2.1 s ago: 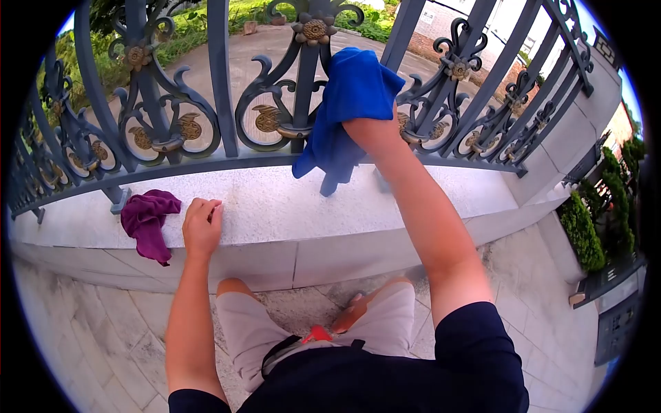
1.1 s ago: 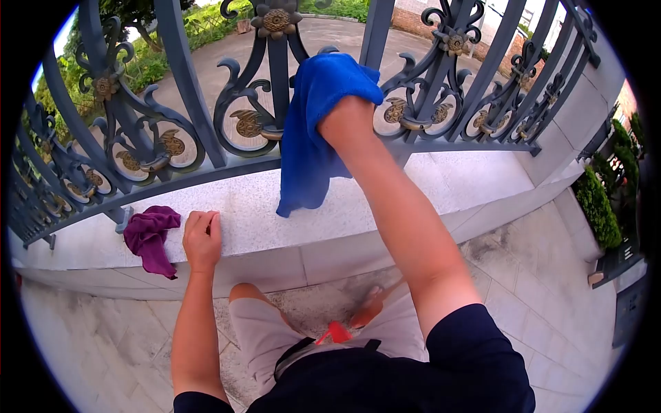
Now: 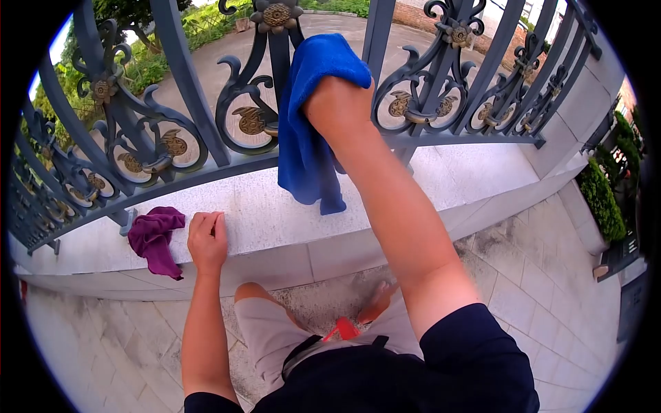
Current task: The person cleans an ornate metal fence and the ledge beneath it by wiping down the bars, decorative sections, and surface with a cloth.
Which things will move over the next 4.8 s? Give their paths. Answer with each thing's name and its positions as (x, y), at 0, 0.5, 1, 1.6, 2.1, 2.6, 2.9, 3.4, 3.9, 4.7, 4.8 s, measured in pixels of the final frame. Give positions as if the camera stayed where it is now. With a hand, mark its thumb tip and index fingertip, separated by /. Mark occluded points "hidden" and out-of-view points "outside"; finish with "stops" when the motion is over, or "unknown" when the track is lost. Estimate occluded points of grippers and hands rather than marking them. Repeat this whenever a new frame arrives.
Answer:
blue cleaning cloth: (308, 106) (307, 105) (320, 117) (313, 109) (321, 118) (342, 99) (336, 104) (346, 123) (331, 117) (328, 133) (318, 122)
right hand: (307, 77)/(306, 72) (303, 79)/(305, 76) (314, 87)/(315, 78) (304, 82)/(305, 72) (320, 105)/(326, 90) (323, 83)/(321, 68) (326, 80)/(330, 64) (319, 118)/(321, 95) (306, 121)/(305, 91) (300, 148)/(302, 119) (295, 136)/(294, 109)

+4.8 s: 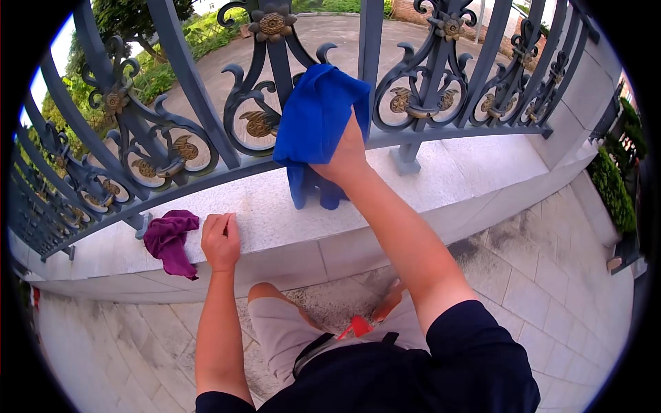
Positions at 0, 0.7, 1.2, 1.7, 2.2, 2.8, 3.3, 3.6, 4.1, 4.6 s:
blue cleaning cloth: (320, 122) (298, 100) (346, 151) (346, 134) (344, 135) (320, 125) (325, 125) (296, 115) (334, 135) (337, 152)
right hand: (299, 136)/(296, 110) (270, 118)/(268, 82) (330, 160)/(335, 138) (320, 151)/(327, 124) (325, 140)/(333, 116) (319, 114)/(323, 103) (313, 133)/(317, 120) (279, 129)/(289, 104) (341, 123)/(346, 110) (318, 164)/(325, 150)

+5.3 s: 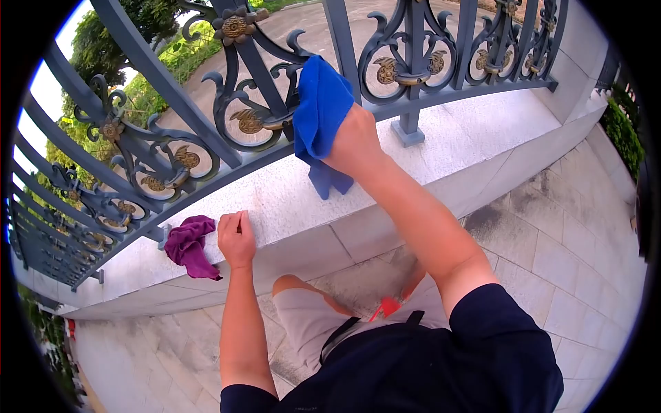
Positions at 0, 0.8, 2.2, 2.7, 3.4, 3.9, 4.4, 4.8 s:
blue cleaning cloth: (322, 116) (324, 113) (308, 121) (305, 113) (373, 137) (372, 101) (368, 107) (389, 125)
right hand: (305, 128)/(306, 107) (314, 134)/(317, 117) (293, 153)/(297, 144) (268, 140)/(274, 131) (361, 139)/(369, 120) (330, 100)/(351, 90) (340, 103)/(360, 81) (387, 127)/(388, 96)

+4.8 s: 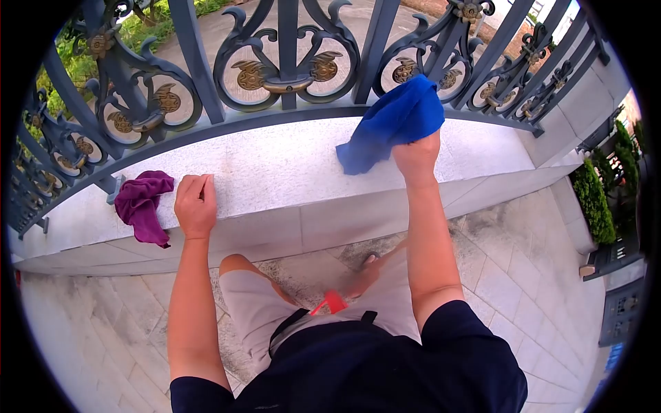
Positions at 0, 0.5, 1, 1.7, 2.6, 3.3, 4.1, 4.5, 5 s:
blue cleaning cloth: (395, 122) (358, 94) (357, 99) (355, 100) stops
right hand: (390, 123)/(403, 95) (332, 86)/(370, 68) (337, 81)/(359, 74) (346, 72)/(370, 67) (337, 83)/(377, 65) (332, 87)/(366, 67) (343, 73)/(374, 64) (336, 76)/(382, 64) (317, 91)/(377, 80)

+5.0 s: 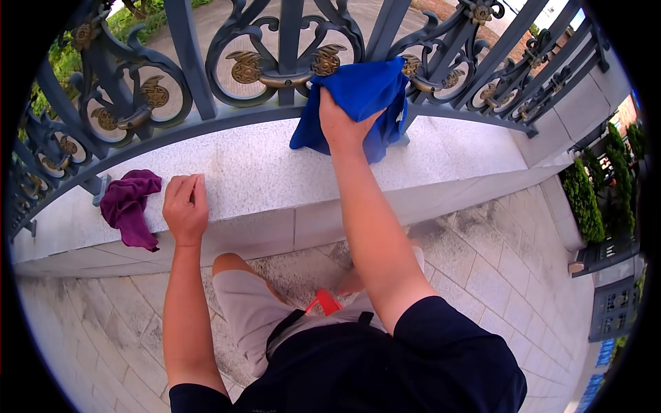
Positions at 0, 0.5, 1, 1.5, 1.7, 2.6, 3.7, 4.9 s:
blue cleaning cloth: (353, 100) (354, 99) (353, 99) (356, 91) (357, 91) (360, 83) (347, 78) (327, 77)
right hand: (316, 86)/(379, 77) (324, 88)/(374, 72) (342, 71)/(369, 68) (356, 59)/(379, 62) (353, 62)/(376, 60) (329, 58)/(360, 49) (360, 58)/(361, 47) (289, 99)/(301, 72)

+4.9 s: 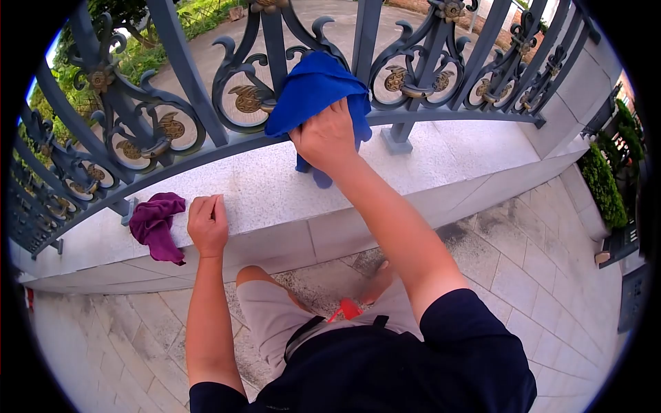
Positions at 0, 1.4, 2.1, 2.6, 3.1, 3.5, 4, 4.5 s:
blue cleaning cloth: (318, 99) (321, 124) (325, 118) (315, 120) (306, 112) (307, 92) (305, 86) (336, 110)
right hand: (288, 123)/(295, 98) (304, 148)/(311, 125) (308, 136)/(310, 111) (304, 139)/(297, 121) (296, 127)/(292, 106) (272, 115)/(284, 91) (270, 112)/(278, 86) (313, 129)/(324, 108)

